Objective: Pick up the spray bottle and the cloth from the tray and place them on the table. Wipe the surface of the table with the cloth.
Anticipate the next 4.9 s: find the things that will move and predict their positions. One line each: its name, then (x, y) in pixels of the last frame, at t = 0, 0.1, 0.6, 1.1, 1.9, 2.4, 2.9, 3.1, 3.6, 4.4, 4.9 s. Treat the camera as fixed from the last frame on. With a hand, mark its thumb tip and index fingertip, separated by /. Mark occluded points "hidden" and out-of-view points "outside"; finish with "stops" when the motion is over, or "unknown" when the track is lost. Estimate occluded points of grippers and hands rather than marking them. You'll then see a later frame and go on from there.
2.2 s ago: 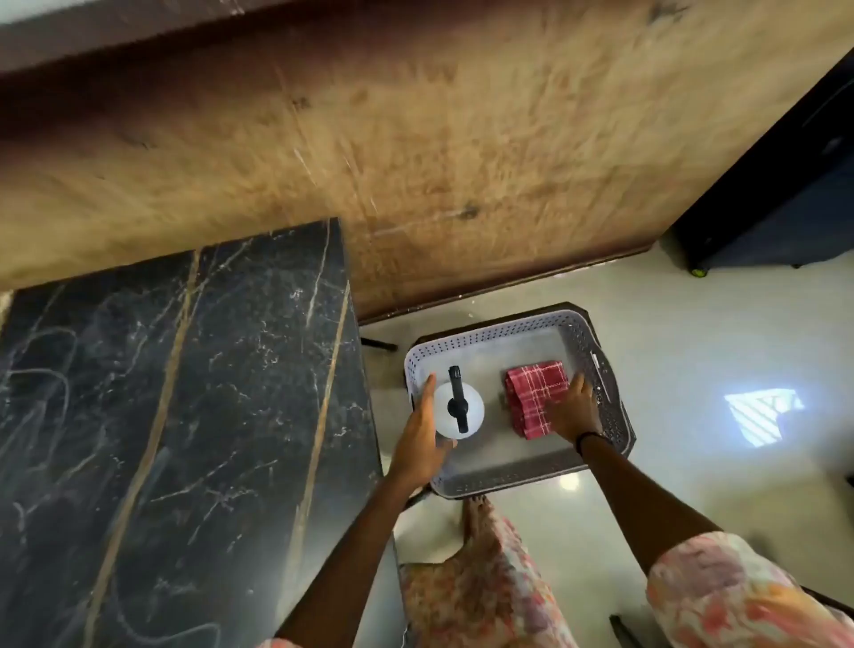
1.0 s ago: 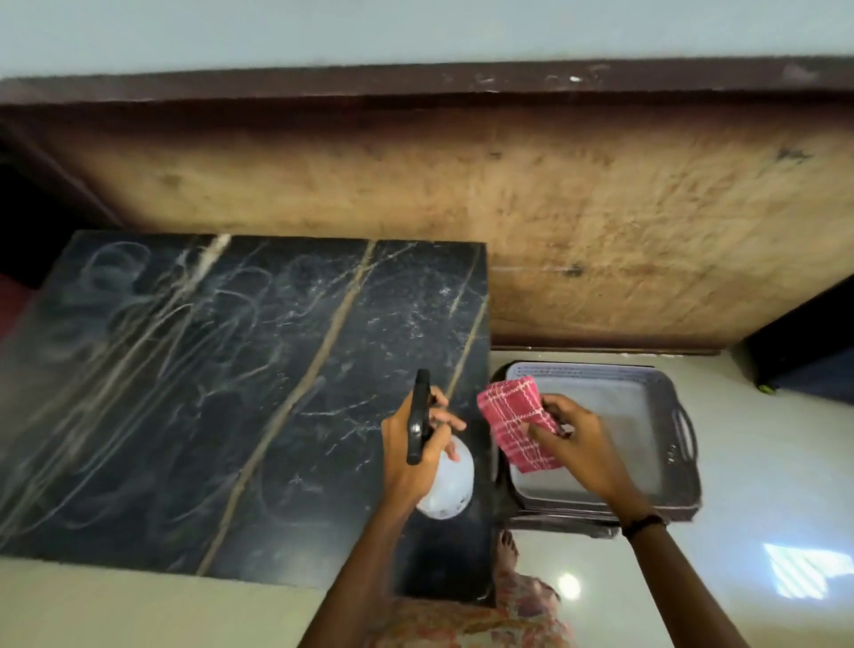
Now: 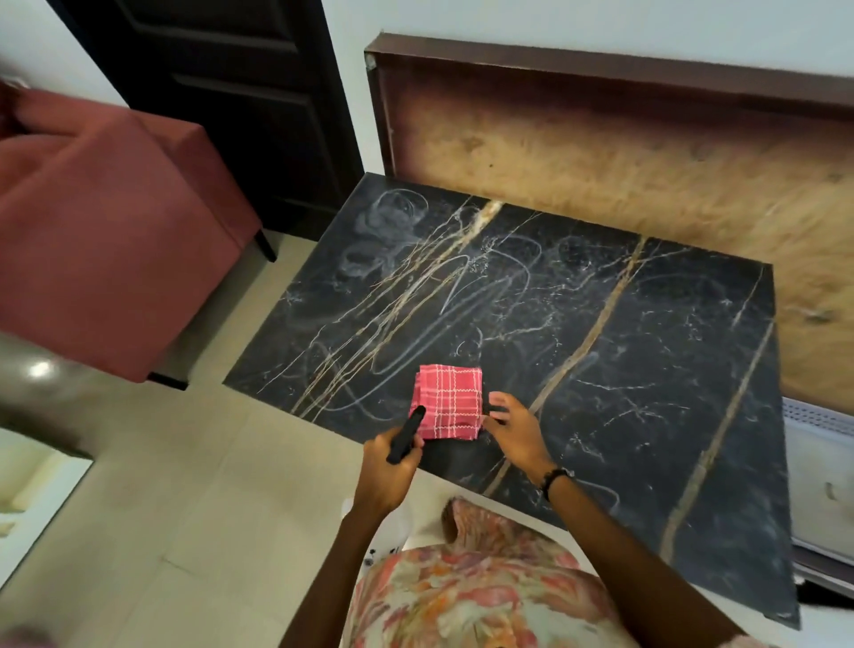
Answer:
white spray bottle with black trigger: (387, 508) (386, 510) (395, 493) (398, 484) (406, 486) (390, 500) (407, 481) (402, 485) (367, 464) (194, 402) (168, 386)
folded red checked cloth: (448, 401) (448, 401) (448, 401) (448, 401) (448, 401) (448, 401) (448, 401) (448, 401) (446, 401) (313, 350) (308, 375)
left hand: (418, 446)/(416, 453) (425, 445)/(420, 456) (450, 433)/(438, 446) (453, 421)/(435, 428) (474, 428)/(449, 425) (449, 438)/(429, 451) (469, 411)/(442, 414) (457, 412)/(435, 421) (399, 395)/(397, 405) (219, 340)/(222, 353) (198, 331)/(191, 317)
right hand: (481, 419)/(487, 400) (497, 425)/(497, 408) (508, 433)/(503, 420) (516, 431)/(508, 420) (513, 430)/(505, 421) (512, 431)/(504, 422) (511, 430)/(502, 423) (503, 432)/(494, 425) (469, 404)/(477, 410) (309, 372)/(305, 354) (297, 399)/(289, 380)

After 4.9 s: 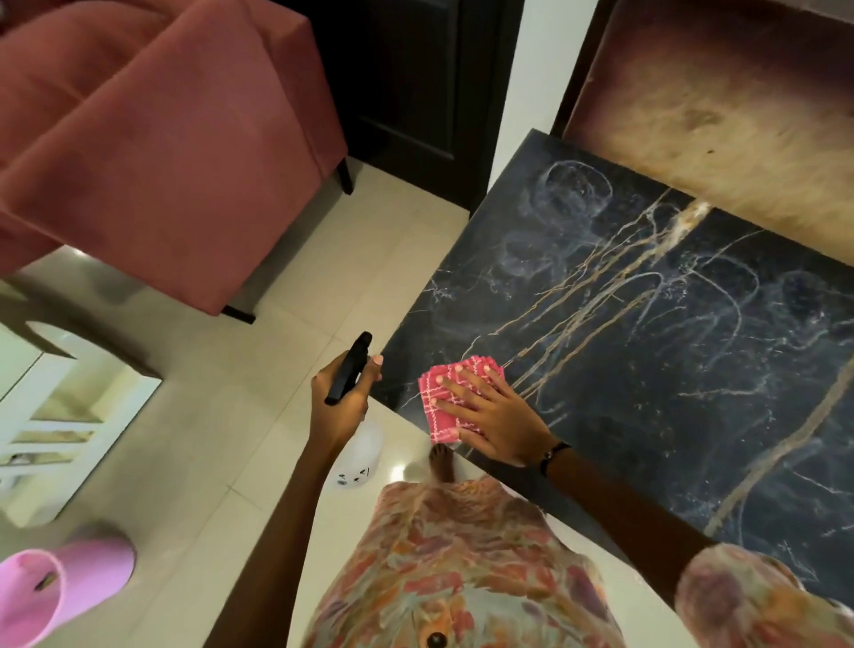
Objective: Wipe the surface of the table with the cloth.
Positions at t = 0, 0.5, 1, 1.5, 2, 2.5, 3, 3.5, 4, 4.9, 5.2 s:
white spray bottle with black trigger: (354, 434) (338, 407) (339, 401) (355, 390) (381, 373) (415, 335) (413, 302) (435, 267) (470, 247) (478, 233) (477, 237)
folded red checked cloth: (460, 397) (435, 411) (423, 402) (425, 354) (491, 324) (515, 324) (503, 338) (475, 304) (504, 235) (580, 201) (530, 168)
left hand: (376, 355)/(380, 345) (358, 336)/(360, 333) (363, 330)/(370, 333) (381, 320)/(386, 330) (410, 307)/(413, 315) (443, 276)/(447, 287) (445, 245)/(443, 261) (479, 219)/(475, 234) (511, 206)/(508, 211) (507, 209)/(515, 200) (508, 208)/(513, 210)
right hand: (455, 432)/(440, 401) (432, 449)/(417, 417) (414, 445)/(402, 410) (404, 388)/(406, 368) (470, 354)/(472, 325) (504, 349)/(496, 322) (492, 365)/(481, 335) (461, 327)/(453, 298) (483, 253)/(484, 244) (559, 214)/(564, 193) (508, 182)/(511, 164)

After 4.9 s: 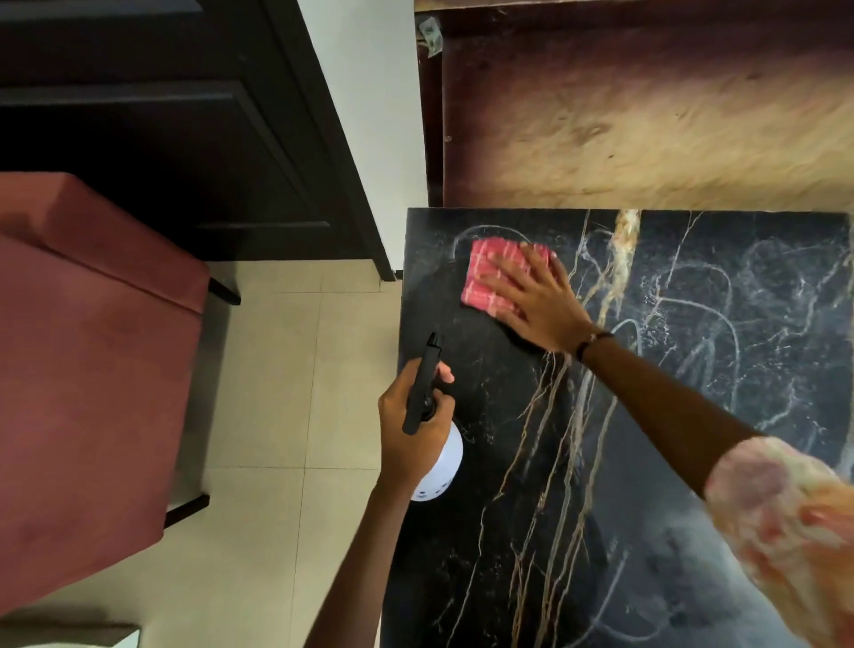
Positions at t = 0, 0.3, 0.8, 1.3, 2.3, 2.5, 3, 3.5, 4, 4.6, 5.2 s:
white spray bottle with black trigger: (430, 441) (429, 441) (425, 443) (435, 437) (548, 444) (548, 447) (574, 472) (583, 532) (589, 575) (578, 620) outside
folded red checked cloth: (506, 277) (429, 260) (451, 227) (559, 243) (572, 275) (660, 251) (677, 310) (634, 360) (580, 360) (566, 413) (604, 456)
left hand: (446, 384)/(450, 369) (448, 385)/(451, 372) (444, 392)/(451, 378) (464, 380)/(467, 369) (569, 389)/(583, 380) (567, 392)/(582, 383) (589, 409)/(613, 400) (591, 461)/(618, 453) (600, 495)/(625, 492) (585, 541)/(608, 532) (597, 577)/(623, 579)
right hand: (493, 308)/(483, 274) (416, 296)/(407, 266) (430, 250)/(430, 216) (539, 271)/(535, 238) (566, 314)/(547, 284) (644, 283)/(629, 251) (668, 349)/(643, 314) (630, 402)/(605, 365) (574, 405)/(552, 370) (562, 460)/(534, 425) (603, 509)/(571, 467)

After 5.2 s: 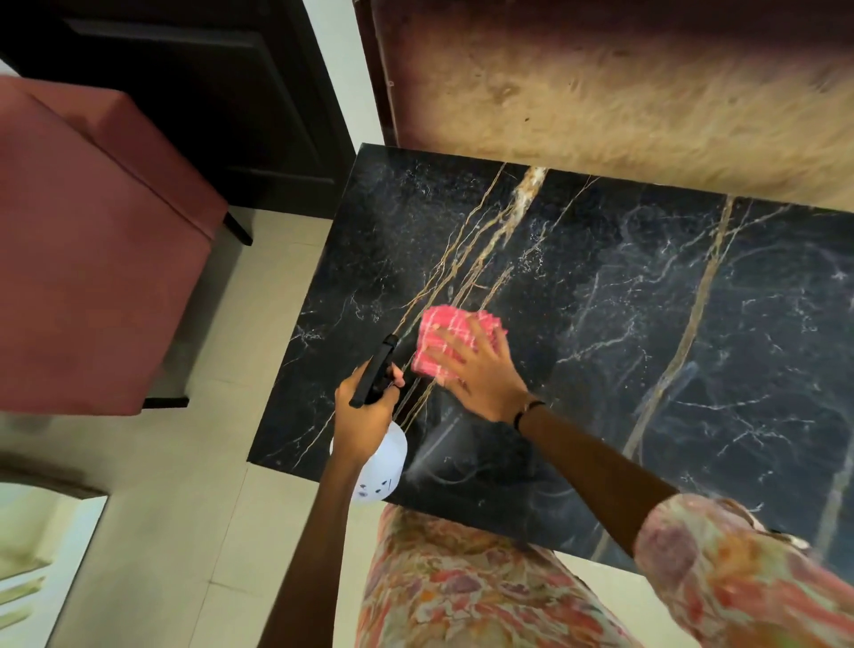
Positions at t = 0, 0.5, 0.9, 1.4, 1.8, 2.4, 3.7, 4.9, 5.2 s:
white spray bottle with black trigger: (370, 438) (371, 462) (345, 481) (287, 531) (269, 539) (335, 523) (529, 488) (530, 361) (527, 333)
folded red checked cloth: (456, 342) (483, 357) (492, 439) (420, 485) (397, 432) (504, 439) (582, 475) (577, 324) (639, 314)
left hand: (393, 385)/(402, 378) (390, 407)/(397, 399) (371, 422)/(378, 414) (314, 467)/(321, 464) (300, 480)/(307, 477) (376, 467)/(382, 469) (551, 438)/(573, 435) (558, 320)/(572, 317) (556, 290)/(569, 284)
right hand: (443, 378)/(432, 349) (463, 394)/(458, 368) (489, 480)/(471, 445) (419, 527)/(400, 493) (378, 479)/(379, 439) (480, 474)/(479, 433) (586, 519)/(560, 484) (565, 359)/(550, 330) (636, 342)/(618, 313)

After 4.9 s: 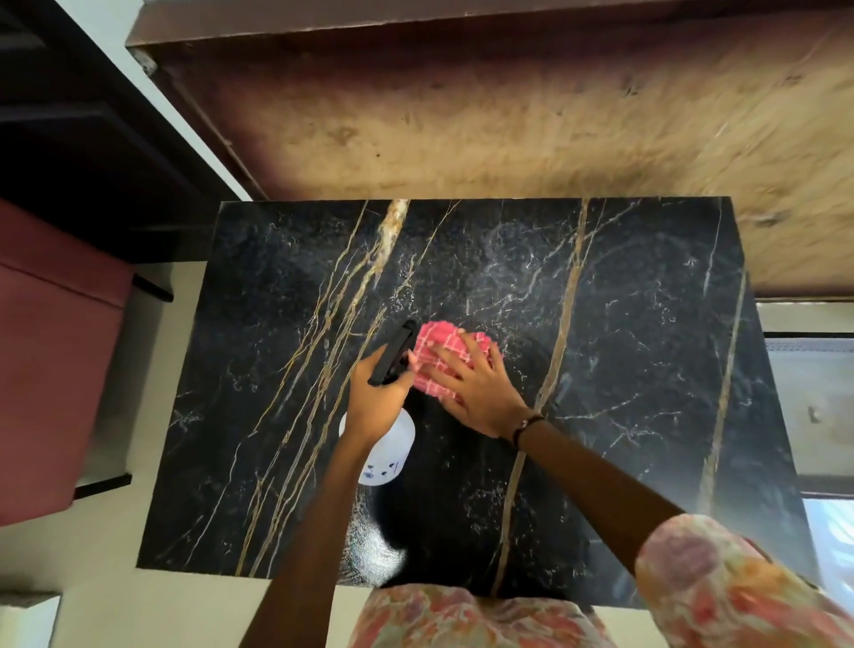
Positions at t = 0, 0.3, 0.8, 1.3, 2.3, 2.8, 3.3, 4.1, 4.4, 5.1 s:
white spray bottle with black trigger: (382, 421) (377, 392) (377, 334) (370, 304) (388, 315) (492, 312) (523, 304) (584, 298) (598, 305) (606, 389)
folded red checked cloth: (450, 358) (507, 337) (489, 314) (448, 255) (550, 238) (603, 252) (593, 257) (683, 202) (700, 250) (736, 292)
left hand: (409, 371)/(417, 367) (404, 340)/(412, 334) (408, 281)/(412, 279) (397, 255)/(402, 253) (422, 262)/(427, 264) (521, 261)/(530, 259) (551, 256)/(556, 257) (610, 251)/(625, 248) (626, 258)/(639, 255) (633, 342)/(650, 339)
right hand: (441, 397)/(427, 367) (507, 366)/(489, 338) (487, 341)/(472, 313) (439, 282)/(432, 256) (534, 262)/(538, 232) (593, 283)/(585, 253) (591, 285)/(576, 257) (659, 222)/(661, 194) (691, 278)/(680, 249) (720, 321)/(712, 289)

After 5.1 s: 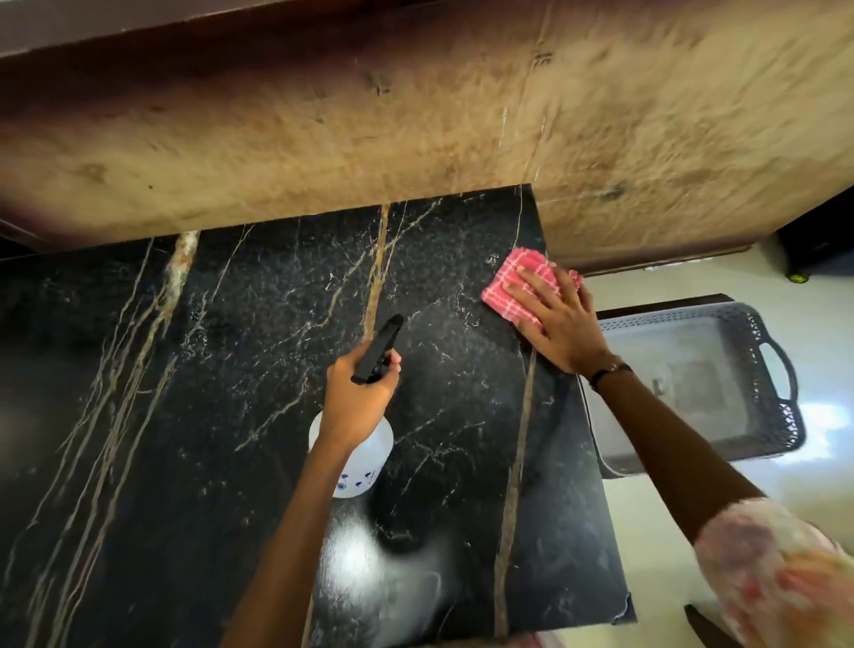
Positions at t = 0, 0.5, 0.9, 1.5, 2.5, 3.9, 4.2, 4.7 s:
white spray bottle with black trigger: (358, 428) (345, 490) (323, 506) (267, 523) (246, 616) outside outside (465, 624)
folded red checked cloth: (530, 287) (514, 346) (409, 365) (355, 387) (384, 445) (542, 610) (572, 470) (505, 491)
left hand: (393, 367)/(402, 364) (377, 418)/(384, 418) (352, 428)/(359, 430) (300, 449)/(302, 449) (291, 533)/(295, 539) (409, 595)/(418, 601) (466, 572)/(480, 575) (486, 532)/(491, 538)
right hand: (517, 320)/(512, 286) (511, 380)/(495, 343) (410, 403)/(390, 370) (352, 426)/(333, 397) (371, 485)/(364, 443) outside/(515, 612) (574, 512)/(552, 468) (510, 540)/(479, 505)

